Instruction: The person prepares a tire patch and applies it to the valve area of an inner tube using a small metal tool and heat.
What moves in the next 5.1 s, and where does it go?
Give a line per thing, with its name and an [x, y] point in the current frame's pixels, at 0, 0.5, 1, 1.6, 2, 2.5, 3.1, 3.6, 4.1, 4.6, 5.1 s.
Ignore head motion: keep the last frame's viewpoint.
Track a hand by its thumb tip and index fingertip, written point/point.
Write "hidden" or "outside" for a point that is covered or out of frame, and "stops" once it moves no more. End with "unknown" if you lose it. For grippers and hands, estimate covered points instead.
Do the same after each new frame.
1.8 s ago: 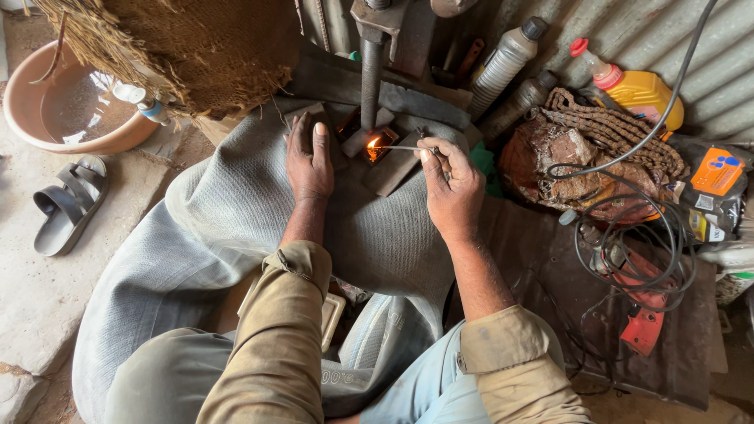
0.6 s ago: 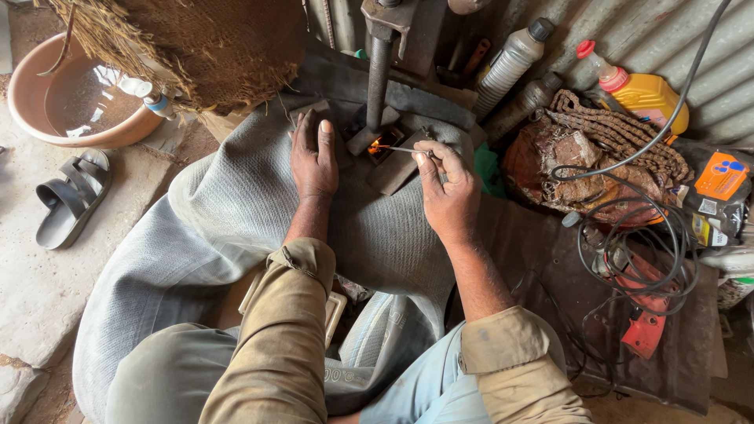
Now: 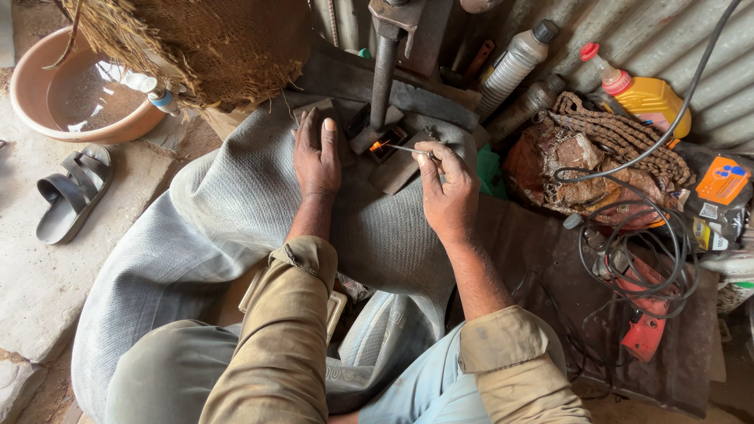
thin metal rod: [408, 150] [410, 147] [418, 143] [430, 141] [428, 139] [431, 142] [425, 143] [423, 144] [420, 144] [416, 146] [414, 146]
right hand: [422, 156]/[419, 145] [424, 154]/[421, 144] [430, 149]/[431, 139] [437, 146]/[440, 136] [438, 144]/[441, 134] [446, 146]/[447, 137] [440, 147]/[440, 138] [437, 149]/[437, 139] [431, 150]/[432, 140] [424, 152]/[426, 142] [422, 153]/[425, 142]

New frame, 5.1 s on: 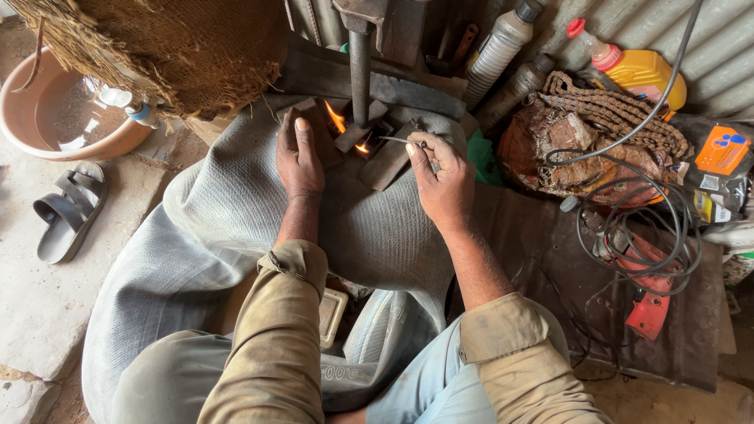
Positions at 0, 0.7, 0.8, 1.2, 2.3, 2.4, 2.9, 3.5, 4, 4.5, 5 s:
thin metal rod: [401, 140] [402, 140] [403, 140] [403, 138] [401, 139] [404, 138] [403, 134] [414, 156] [421, 163] [428, 165] [408, 128]
left hand: [302, 120]/[290, 110] [290, 120]/[288, 109] [289, 120]/[287, 108] [328, 167]/[284, 115] [346, 185]/[268, 148] [345, 184]/[269, 145] [343, 181]/[263, 148] [339, 175]/[261, 143] [344, 182]/[267, 145] [344, 185]/[266, 143] [353, 196]/[266, 145]
right hand: [409, 146]/[411, 135] [412, 147]/[413, 138] [413, 147]/[413, 137] [415, 144]/[418, 136] [436, 122]/[434, 125] [439, 125]/[436, 129] [438, 126]/[436, 127] [452, 151]/[448, 148] [462, 169]/[457, 161] [467, 168]/[461, 162] [442, 128]/[438, 125]

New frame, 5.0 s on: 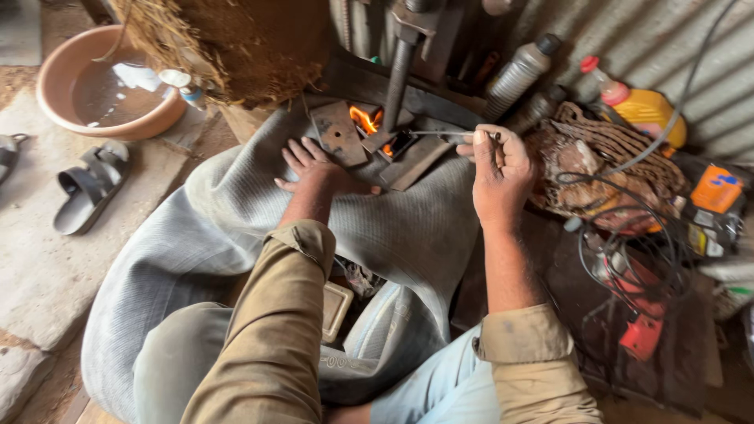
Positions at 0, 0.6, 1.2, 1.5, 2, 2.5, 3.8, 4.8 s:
thin metal rod: [448, 133] [428, 149] [420, 152] [423, 150] [421, 151] [421, 150] [411, 158] [427, 149]
right hand: [481, 136]/[476, 134] [450, 154]/[449, 148] [437, 161]/[435, 152] [439, 159]/[439, 150] [434, 161]/[433, 152] [435, 161]/[434, 152] [419, 167]/[419, 158] [442, 158]/[440, 150]

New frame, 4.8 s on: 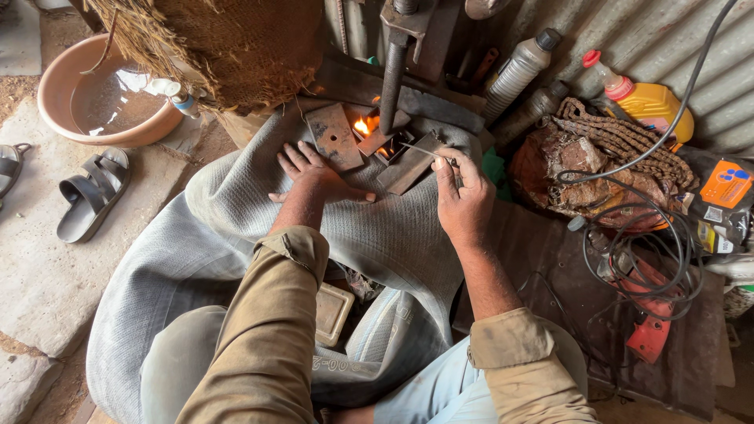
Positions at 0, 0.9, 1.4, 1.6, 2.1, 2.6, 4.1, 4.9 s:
thin metal rod: [424, 151] [424, 153] [429, 148] [433, 145] [434, 147] [453, 141] [423, 150] [415, 153]
left hand: [374, 201]/[299, 144] [370, 200]/[301, 141] [287, 138]/[277, 139] [284, 139]/[280, 156] [289, 127]/[280, 154] [367, 183]/[319, 118] [377, 200]/[316, 124] [378, 199]/[316, 122]
right hand: [439, 159]/[438, 151] [444, 159]/[443, 151] [451, 157]/[450, 151] [457, 156]/[457, 148] [455, 157]/[455, 150] [475, 150]/[475, 144] [435, 162]/[437, 153] [425, 163]/[427, 154]

